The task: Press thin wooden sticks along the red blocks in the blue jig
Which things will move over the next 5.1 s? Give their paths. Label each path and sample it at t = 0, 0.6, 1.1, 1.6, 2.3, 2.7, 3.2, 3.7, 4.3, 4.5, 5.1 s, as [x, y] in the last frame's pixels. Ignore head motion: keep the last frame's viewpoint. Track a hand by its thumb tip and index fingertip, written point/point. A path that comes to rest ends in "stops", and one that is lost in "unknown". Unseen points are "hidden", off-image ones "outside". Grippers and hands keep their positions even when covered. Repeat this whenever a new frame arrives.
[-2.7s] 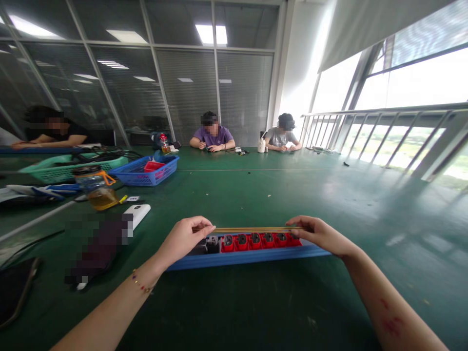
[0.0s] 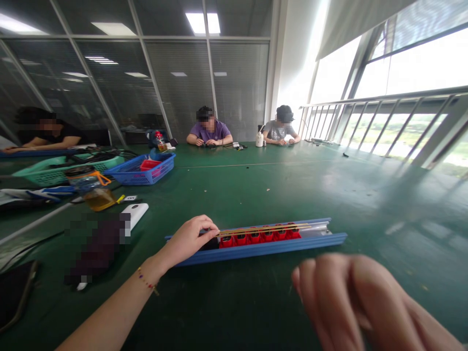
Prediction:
thin wooden stick: [257, 228] [240, 203] [234, 213] [236, 215] stops
thin wooden stick: [257, 230] [257, 230] [248, 229] [251, 224] [256, 213] [242, 216] [239, 216] stops
thin wooden stick: [257, 232] [257, 232] [257, 232] [257, 232] [257, 232] [257, 232] [257, 232] [257, 232] [257, 232] [252, 232] [263, 218]
left hand: [218, 230]/[220, 235] [203, 204]/[204, 204] [205, 216]/[206, 217] [204, 220]/[206, 222] stops

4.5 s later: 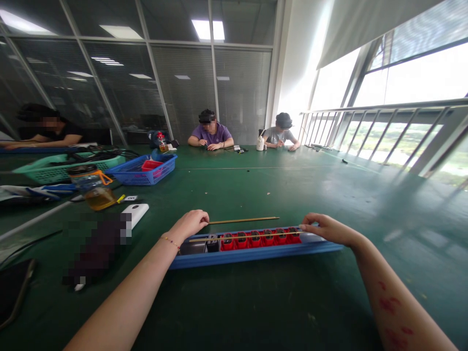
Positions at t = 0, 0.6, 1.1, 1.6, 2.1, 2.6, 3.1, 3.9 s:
thin wooden stick: [241, 219] [240, 220] [241, 219] [243, 220] [243, 219] [243, 219] [241, 220] [241, 206]
thin wooden stick: [241, 220] [240, 221] [241, 220] [243, 220] [243, 220] [243, 220] [241, 221] [241, 207]
thin wooden stick: [254, 235] [265, 222] [264, 223] [248, 221] [245, 221] [243, 221] [241, 222] [242, 208]
left hand: [207, 223]/[208, 225] [207, 223]/[208, 224] [209, 222]/[208, 224] [209, 224]/[208, 225] [209, 224]/[208, 224] [209, 224]/[209, 225] [205, 224]/[209, 222] [206, 213]/[210, 214]
right hand: [303, 229]/[303, 231] [314, 205]/[313, 216] [306, 216]/[308, 221] [285, 219]/[280, 219] [286, 217]/[283, 219] [281, 222]/[276, 218] [277, 221]/[268, 215] [281, 207]/[277, 211]

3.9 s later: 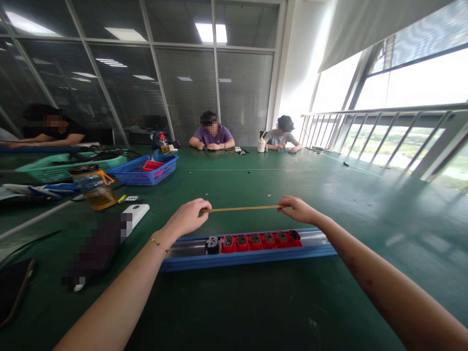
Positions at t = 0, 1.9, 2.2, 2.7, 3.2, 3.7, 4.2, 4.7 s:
thin wooden stick: [244, 208] [253, 235] [254, 235] [255, 234] [256, 234] [253, 234] [253, 226] [237, 214]
thin wooden stick: [244, 209] [254, 237] [255, 236] [256, 236] [256, 236] [254, 237] [250, 238] [249, 237]
thin wooden stick: [244, 210] [253, 238] [255, 238] [257, 238] [257, 238] [255, 240] [251, 240] [251, 240]
left hand: [208, 215]/[212, 215] [215, 240]/[209, 244] [215, 240]/[209, 244] [216, 239]/[210, 242] [216, 239]/[209, 244] [212, 237]/[206, 242] [209, 222]/[206, 224] [207, 220]/[206, 221]

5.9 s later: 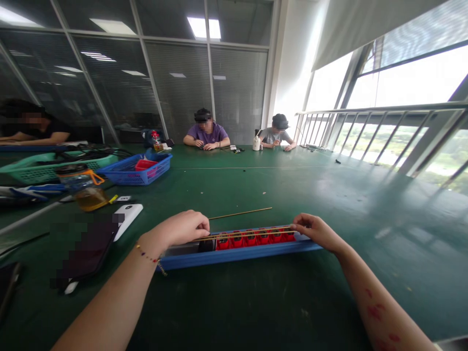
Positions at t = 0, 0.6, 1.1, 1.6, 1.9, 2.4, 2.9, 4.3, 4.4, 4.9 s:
thin wooden stick: [235, 214] [235, 214] [235, 214] [235, 214] [235, 214] [235, 214] [235, 214] [240, 203] [241, 203] [249, 222]
thin wooden stick: [247, 232] [251, 218] [239, 216] [238, 215] [237, 215] [237, 215] [237, 215] [241, 204] [242, 205] [249, 224]
thin wooden stick: [245, 235] [245, 235] [245, 235] [247, 234] [247, 235] [247, 231] [232, 217] [241, 206] [242, 206] [250, 226]
left hand: [209, 232]/[206, 238] [209, 223]/[209, 228] [204, 221]/[204, 224] [206, 218]/[206, 218] [211, 224]/[207, 228] [205, 229]/[204, 234] [193, 214]/[192, 217] [205, 215]/[207, 214] [208, 213]/[211, 211] [211, 222]/[209, 224]
right hand: [293, 227]/[294, 228] [300, 213]/[298, 212] [300, 214]/[295, 212] [296, 234]/[294, 228] [295, 234]/[297, 235] [295, 231]/[295, 233] [297, 223]/[292, 220] [277, 202]/[273, 204] [280, 201]/[276, 202] [290, 217]/[292, 220]

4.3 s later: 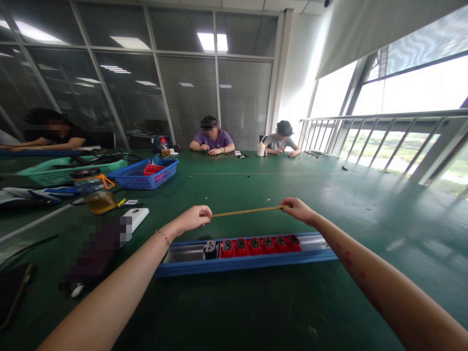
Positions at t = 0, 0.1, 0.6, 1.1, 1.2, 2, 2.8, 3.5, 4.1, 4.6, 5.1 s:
thin wooden stick: [246, 211] [248, 211] [256, 231] [254, 236] [255, 236] [253, 237] [252, 238] [251, 239] [252, 229] [234, 216] [242, 222]
thin wooden stick: [246, 212] [248, 212] [256, 232] [254, 237] [255, 237] [253, 239] [252, 240] [250, 241] [247, 241] stops
thin wooden stick: [246, 213] [248, 213] [255, 234] [254, 239] [254, 239] [253, 241] [251, 242] [249, 243] [246, 243] stops
left hand: [211, 221]/[213, 220] [214, 220]/[217, 217] [217, 229]/[215, 231] [214, 233]/[212, 237] [214, 235]/[211, 238] [214, 240]/[210, 243] [213, 238]/[210, 238] [222, 241]/[220, 246] [217, 222]/[214, 226] [200, 211]/[201, 213] [209, 222]/[212, 222]
right hand: [283, 210]/[279, 212] [286, 209]/[283, 210] [297, 226]/[299, 229] [295, 231]/[298, 233] [295, 232]/[298, 234] [292, 234]/[293, 235] stops

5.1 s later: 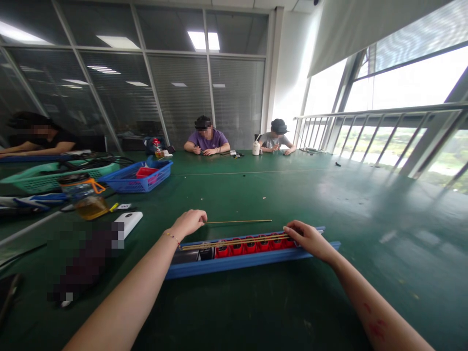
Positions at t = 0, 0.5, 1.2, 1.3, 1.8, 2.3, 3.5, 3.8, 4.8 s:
thin wooden stick: [238, 240] [240, 240] [264, 221] [270, 219] [251, 224] [241, 224] stops
thin wooden stick: [238, 243] [240, 242] [240, 242] [240, 242] [240, 242] [240, 242] [267, 220] [266, 224] [242, 224]
right hand: [287, 229]/[287, 234] [289, 232]/[294, 238] [313, 212]/[314, 223] [316, 211]/[317, 222] [287, 221]/[287, 222] [275, 221]/[273, 219] [321, 209]/[321, 222] [311, 212]/[315, 224] [277, 221]/[272, 217]

